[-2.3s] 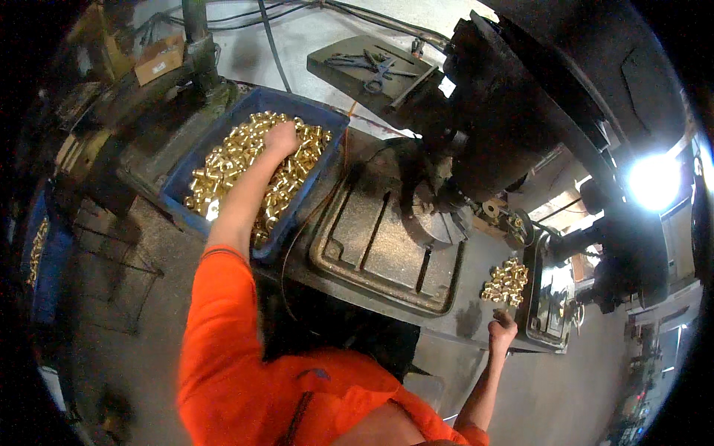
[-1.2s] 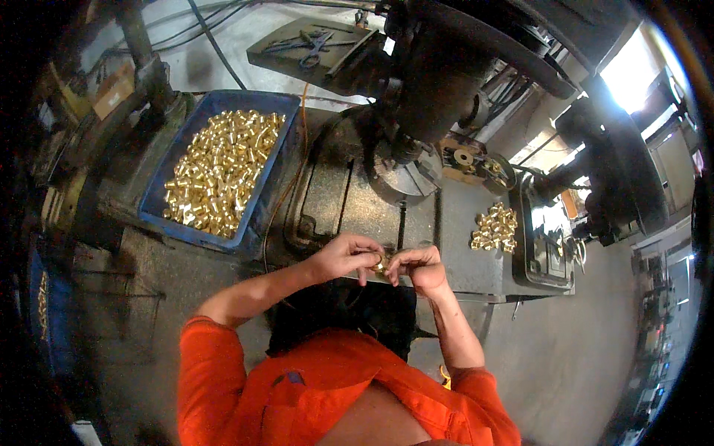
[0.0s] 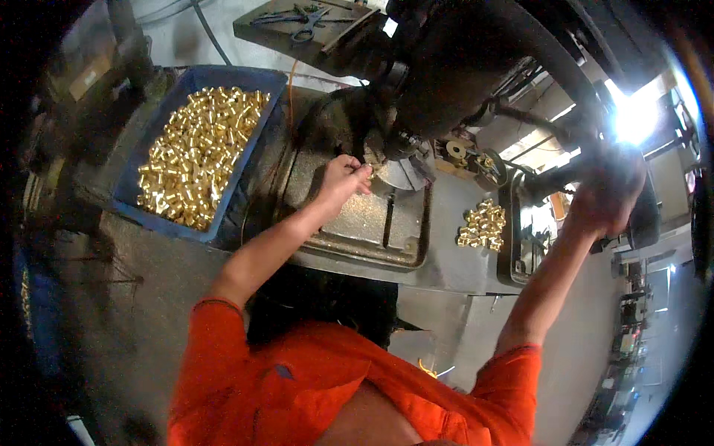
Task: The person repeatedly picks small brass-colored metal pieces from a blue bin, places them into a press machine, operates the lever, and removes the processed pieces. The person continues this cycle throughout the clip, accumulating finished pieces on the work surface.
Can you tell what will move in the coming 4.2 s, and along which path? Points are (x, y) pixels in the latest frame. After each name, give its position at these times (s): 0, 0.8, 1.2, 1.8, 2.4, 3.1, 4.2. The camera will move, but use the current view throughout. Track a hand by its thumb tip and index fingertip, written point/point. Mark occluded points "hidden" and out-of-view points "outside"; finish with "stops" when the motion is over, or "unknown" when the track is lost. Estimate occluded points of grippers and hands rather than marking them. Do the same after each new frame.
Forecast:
metal press lever: (541, 124) (533, 142) (533, 134) (543, 177) hidden hidden hidden
small brass fitting: (370, 169) (369, 171) (369, 166) (368, 174) (443, 213) (480, 238) hidden
left hand: (371, 168)/(363, 169) (365, 167)/(360, 163) (359, 180)/(369, 169) (363, 179)/(371, 168) (388, 226)/(403, 210) (242, 126)/(235, 120) (366, 242)/(372, 263)
right hand: (629, 152)/(622, 144) (611, 189)/(594, 179) (612, 184)/(601, 194) (556, 260)/(570, 232) (441, 237)/(438, 215) (473, 244)/(474, 231) (392, 257)/(387, 266)

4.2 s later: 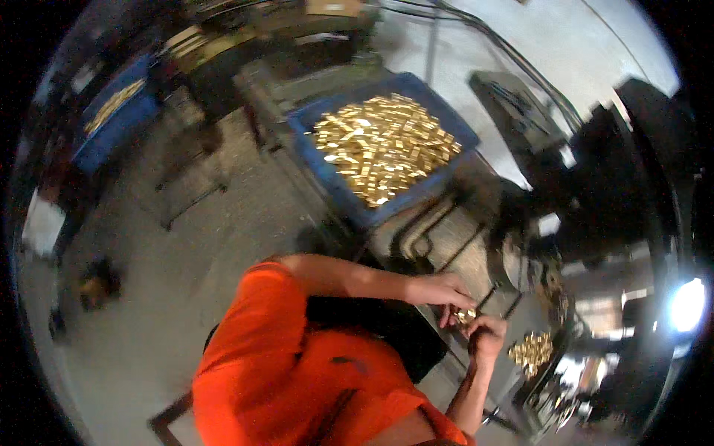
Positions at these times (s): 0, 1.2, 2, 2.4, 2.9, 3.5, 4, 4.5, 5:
metal press lever: hidden (636, 250) (601, 301) (633, 281) (595, 309) (631, 253) stops
small brass fitting: (464, 316) (496, 255) (493, 253) (506, 253) (504, 253) (510, 309) (512, 348) (527, 360) hidden
left hand: (477, 301)/(466, 320) (501, 249)/(493, 246) (499, 242)/(492, 242) (494, 259)/(506, 254) (491, 259)/(502, 255) (497, 306)/(519, 303) (481, 276)/(499, 275) (395, 139)/(395, 129) (440, 153)/(434, 145)
right hand: (476, 326)/(469, 330) (670, 254)/(673, 249) (602, 369)/(587, 372) (671, 311)/(670, 307) (568, 378)/(562, 381) (485, 324)/(501, 306) (506, 356)/(509, 345) (522, 360)/(527, 359) (513, 382)/(518, 376)

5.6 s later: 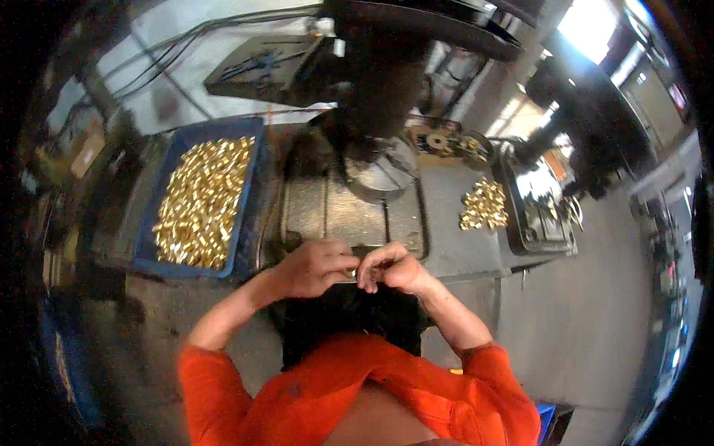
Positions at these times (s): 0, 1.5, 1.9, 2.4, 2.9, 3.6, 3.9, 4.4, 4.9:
metal press lever: (460, 65) (460, 65) (479, 50) (461, 141) (481, 98) (464, 140) (474, 146) (454, 58) (454, 58)
small brass fitting: (354, 272) (355, 187) (362, 184) (361, 186) (354, 183) (357, 186) (354, 186) (406, 229) hidden
left hand: (345, 277)/(355, 264) (350, 178)/(351, 179) (356, 178)/(352, 179) (357, 180)/(351, 180) (355, 180)/(347, 177) (357, 192)/(357, 181) (354, 191)/(355, 178) (399, 233)/(413, 211) (223, 203)/(216, 194)
right hand: (383, 280)/(365, 279) (486, 167)/(466, 156) (515, 15)/(518, 5) (538, 210)/(530, 222) (572, 95)/(557, 102) (524, 205)/(528, 219) (519, 224)/(531, 193) (409, 249)/(398, 227) (492, 175)/(499, 170)

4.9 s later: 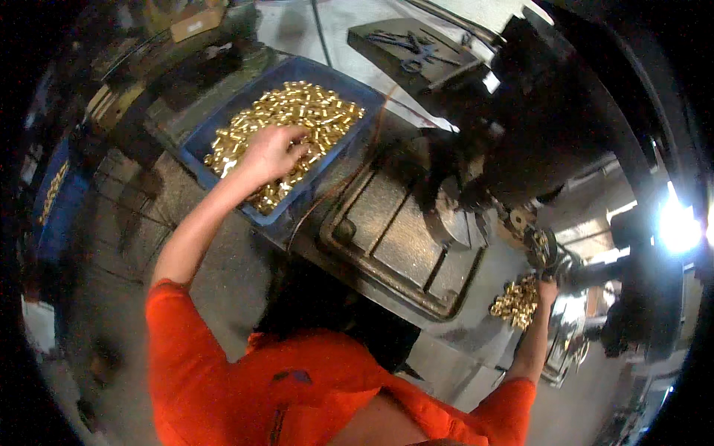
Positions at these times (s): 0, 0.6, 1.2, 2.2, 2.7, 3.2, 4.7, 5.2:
metal press lever: (603, 174) (603, 174) (603, 174) (603, 174) (603, 174) (588, 240) (584, 244) (558, 259)
small brass fitting: hidden hidden (375, 191) (435, 214) stops
left hand: (304, 150)/(302, 137) (345, 109)/(341, 105) (372, 188)/(375, 190) (424, 223)/(432, 214) (432, 224)/(430, 217) (431, 224)/(429, 219) (433, 201)/(435, 217) (430, 202)/(436, 216)
right hand: (540, 277)/(548, 276) (514, 339)/(518, 326) (473, 337)/(477, 315) (480, 350)/(482, 329) (603, 226)/(602, 210) (614, 344)/(615, 330) (603, 324)/(599, 338) (544, 335)/(542, 351)

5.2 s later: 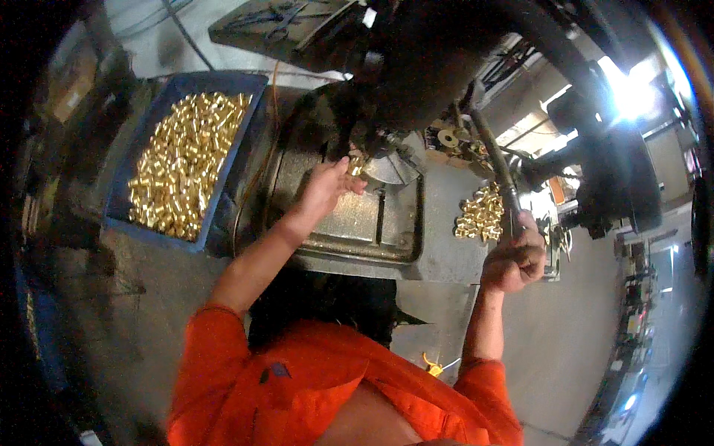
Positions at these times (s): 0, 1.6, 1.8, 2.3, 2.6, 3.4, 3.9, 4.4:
metal press lever: (496, 162) hidden hidden hidden (509, 64) (509, 64) (528, 81) (496, 158)
small brass fitting: (356, 166) (493, 206) hidden hidden hidden hidden hidden hidden
small brass fitting: hidden hidden hidden (303, 209) (351, 239) (356, 170) stops
left hand: (345, 157)/(357, 168) (181, 144)/(176, 138) (183, 148)/(181, 143) (292, 197)/(301, 196) (339, 228)/(356, 235) (354, 159)/(351, 163) stops
right hand: (514, 242)/(519, 258) (492, 210)/(496, 201) (487, 248)/(485, 236) (379, 261)/(355, 240) (386, 257)/(368, 256) (490, 187)/(473, 172) (605, 96)/(604, 84) (527, 268)/(521, 254)

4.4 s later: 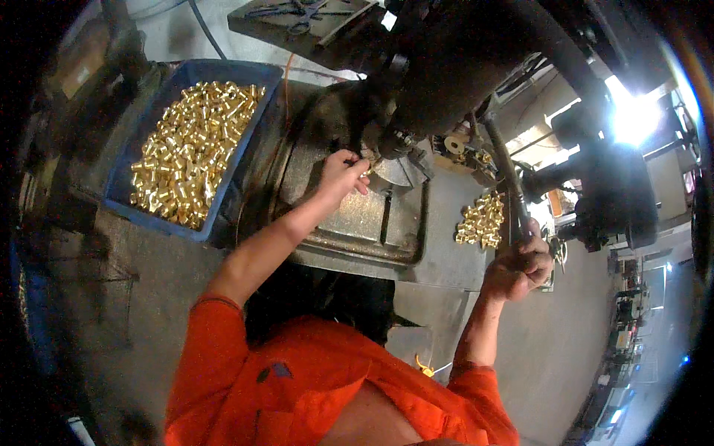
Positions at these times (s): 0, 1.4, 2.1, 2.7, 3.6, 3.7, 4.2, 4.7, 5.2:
metal press lever: (508, 169) (526, 79) (526, 79) (526, 79) (526, 79) (526, 79) (526, 79) (526, 79) (542, 121)
small brass fitting: (366, 171) (387, 199) (498, 210) hidden hidden hidden hidden hidden hidden
small brass fitting: hidden hidden hidden hidden (371, 266) (376, 257) (363, 190) (365, 168) (368, 166)
left hand: (368, 159)/(362, 161) (380, 204)/(395, 185) (258, 142)/(262, 116) (210, 115)/(211, 111) (357, 271)/(362, 263) (370, 252)/(375, 251) (362, 183)/(363, 185) (364, 161)/(358, 161) (366, 161)/(361, 163)
right hand: (530, 276)/(524, 263) (428, 256)/(434, 223) (493, 210)/(501, 211) (477, 254)/(479, 242) (401, 284)/(386, 278) (405, 278)/(387, 269) (436, 242)/(421, 220) (514, 156)/(504, 139) (625, 189)/(629, 154)

